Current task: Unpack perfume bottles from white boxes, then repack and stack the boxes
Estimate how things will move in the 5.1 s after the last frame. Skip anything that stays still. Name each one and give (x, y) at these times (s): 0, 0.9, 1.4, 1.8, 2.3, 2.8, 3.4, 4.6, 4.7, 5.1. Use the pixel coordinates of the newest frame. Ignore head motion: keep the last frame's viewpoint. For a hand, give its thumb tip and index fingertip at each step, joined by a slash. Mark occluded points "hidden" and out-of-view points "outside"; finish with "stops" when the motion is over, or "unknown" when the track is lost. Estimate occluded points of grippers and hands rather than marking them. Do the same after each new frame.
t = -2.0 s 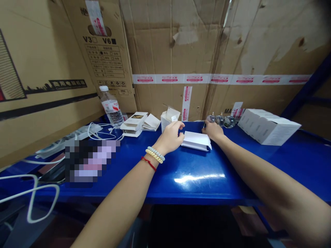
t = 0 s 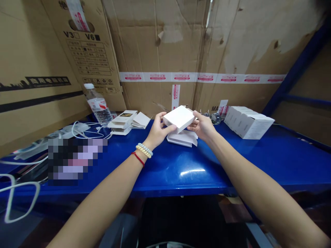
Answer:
white perfume box with pink picture: (178, 118) (183, 125) (183, 125) (183, 121) (122, 98) (123, 112) stops
white cardboard insert: (183, 138) (183, 138) (183, 138) (183, 138) (183, 138) (183, 138) (178, 139) (143, 117) stops
white perfume box with green picture: (258, 128) (258, 128) (258, 128) (258, 128) (258, 128) (258, 128) (258, 128) (258, 128) (258, 128) (224, 129)
left hand: (174, 127)/(167, 114) (172, 133)/(176, 128) (172, 132)/(175, 124) (168, 131)/(180, 126) (122, 116)/(120, 114) (110, 116)/(101, 115) (178, 145)/(175, 131) (161, 125)/(157, 120) (161, 126)/(158, 121) (164, 129)/(161, 124)
right hand: (192, 110)/(191, 115) (192, 114)/(193, 117) (193, 114)/(198, 114) (197, 109)/(201, 110) (194, 107)/(194, 111) (183, 134)/(186, 119) (185, 145)/(178, 124) (219, 109)/(228, 101) (231, 108)/(250, 98) unknown

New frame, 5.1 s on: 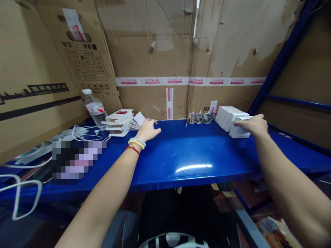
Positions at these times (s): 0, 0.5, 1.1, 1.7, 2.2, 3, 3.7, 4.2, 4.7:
white perfume box with green picture: (214, 127) (175, 129) (171, 131) (176, 128) (174, 127) (161, 121) (168, 118) (153, 113) (161, 127)
white cardboard insert: hidden hidden hidden hidden hidden hidden hidden (174, 123) (193, 127)
left hand: (159, 129)/(157, 124) (176, 140)/(171, 119) (172, 138)/(170, 129) (180, 139)/(171, 123) (174, 138)/(173, 120) (169, 131)/(184, 120) (165, 113)/(158, 108) (149, 106)/(143, 107) (157, 119)/(152, 120)

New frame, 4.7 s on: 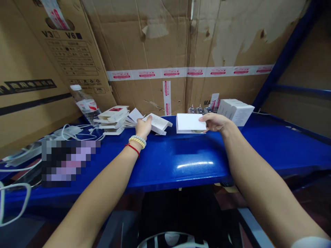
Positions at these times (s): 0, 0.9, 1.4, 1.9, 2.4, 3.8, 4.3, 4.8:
white cardboard insert: (191, 123) (179, 136) (166, 141) (155, 142) stops
round glass perfume bottle: hidden (195, 131) (196, 131) (180, 134) (178, 135) (176, 130) (176, 133) (176, 136)
left hand: (153, 115)/(147, 117) (183, 145)/(178, 129) (179, 138)/(169, 126) (186, 142)/(179, 130) (180, 146)/(179, 134) (182, 138)/(178, 134) (181, 142)/(176, 137) (180, 144)/(174, 138)
right hand: (199, 122)/(196, 121) (194, 128)/(194, 129) (194, 128)/(198, 126) (177, 125)/(188, 131) (188, 125)/(189, 121) (184, 130)/(188, 125) (184, 134)/(185, 129) (183, 134)/(181, 137)

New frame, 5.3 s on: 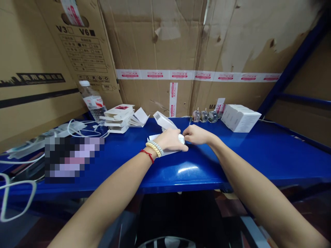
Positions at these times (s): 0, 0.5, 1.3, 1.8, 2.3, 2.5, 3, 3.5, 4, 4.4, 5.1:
white perfume box with green picture: (164, 121) (164, 121) (164, 121) (164, 121) (164, 121) (164, 121) (164, 121) (164, 121) (164, 121) (163, 121) (169, 116)
round glass perfume bottle: (181, 139) (180, 139) (183, 134) (188, 135) (187, 116) stops
left hand: (185, 148)/(179, 141) (184, 149)/(178, 141) (192, 141)/(180, 129) (192, 142)/(183, 133) (187, 118)/(185, 117) (189, 117)/(185, 116) (193, 119)/(189, 118) (166, 109)/(169, 106) (144, 119)/(145, 115) (165, 126)/(154, 111) (156, 109)/(160, 119)
right hand: (187, 138)/(187, 143) (188, 138)/(186, 142) (194, 133)/(195, 128) (194, 134)/(194, 129) (198, 133)/(193, 130) (198, 133)/(194, 131) (196, 132)/(193, 128) (185, 126)/(184, 122) (182, 121)/(184, 118) (182, 121)/(184, 118) (178, 117)/(180, 117)

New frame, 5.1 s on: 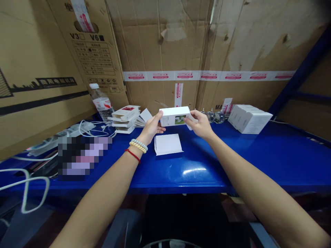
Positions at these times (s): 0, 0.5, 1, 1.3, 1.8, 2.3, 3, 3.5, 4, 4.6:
white perfume box with green picture: (175, 116) (181, 122) (181, 123) (184, 121) (161, 98) (125, 102) (122, 105) stops
white cardboard insert: (168, 144) (168, 144) (168, 144) (168, 144) (168, 144) (169, 144) (173, 136) (177, 142) (149, 109) (152, 112)
left hand: (162, 110)/(165, 119) (170, 125)/(170, 117) (161, 129)/(161, 117) (166, 133)/(170, 124) (154, 116)/(145, 112) (130, 109)/(113, 107) (170, 141)/(170, 126) (170, 148)/(169, 135) (147, 106)/(140, 103) (156, 113)/(151, 106)
right hand: (184, 118)/(185, 117) (188, 114)/(189, 115) (188, 115)/(190, 115) (190, 115)/(191, 115) (206, 100)/(195, 109) (173, 155)/(167, 129) (180, 139)/(175, 123) (182, 136)/(179, 123) (185, 130)/(184, 118) (184, 133)/(183, 120)

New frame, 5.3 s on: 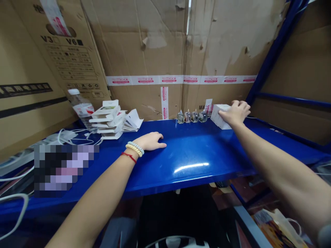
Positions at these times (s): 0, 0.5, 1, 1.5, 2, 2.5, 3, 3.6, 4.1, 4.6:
white perfume box: (233, 120) (214, 127) (170, 131) (165, 132) (165, 133) (168, 132) (163, 126) (161, 124) (170, 111) (148, 119)
white cardboard insert: hidden hidden hidden hidden hidden hidden hidden hidden (179, 124) (189, 125)
left hand: (166, 145)/(164, 140) (168, 145)/(166, 135) (165, 133)/(163, 124) (174, 137)/(161, 122) (163, 144)/(168, 126) (162, 143)/(166, 123) (163, 138)/(160, 115) (162, 132)/(176, 119) (172, 122)/(182, 116) (153, 127)/(142, 104)
right hand: (220, 112)/(231, 104) (208, 126)/(215, 117) (163, 124)/(170, 121) (165, 126)/(169, 128) (169, 136)/(167, 134) (173, 132)/(169, 123) (174, 129)/(174, 134) (167, 128)/(166, 123) (177, 118)/(175, 116) (187, 123)/(188, 120)

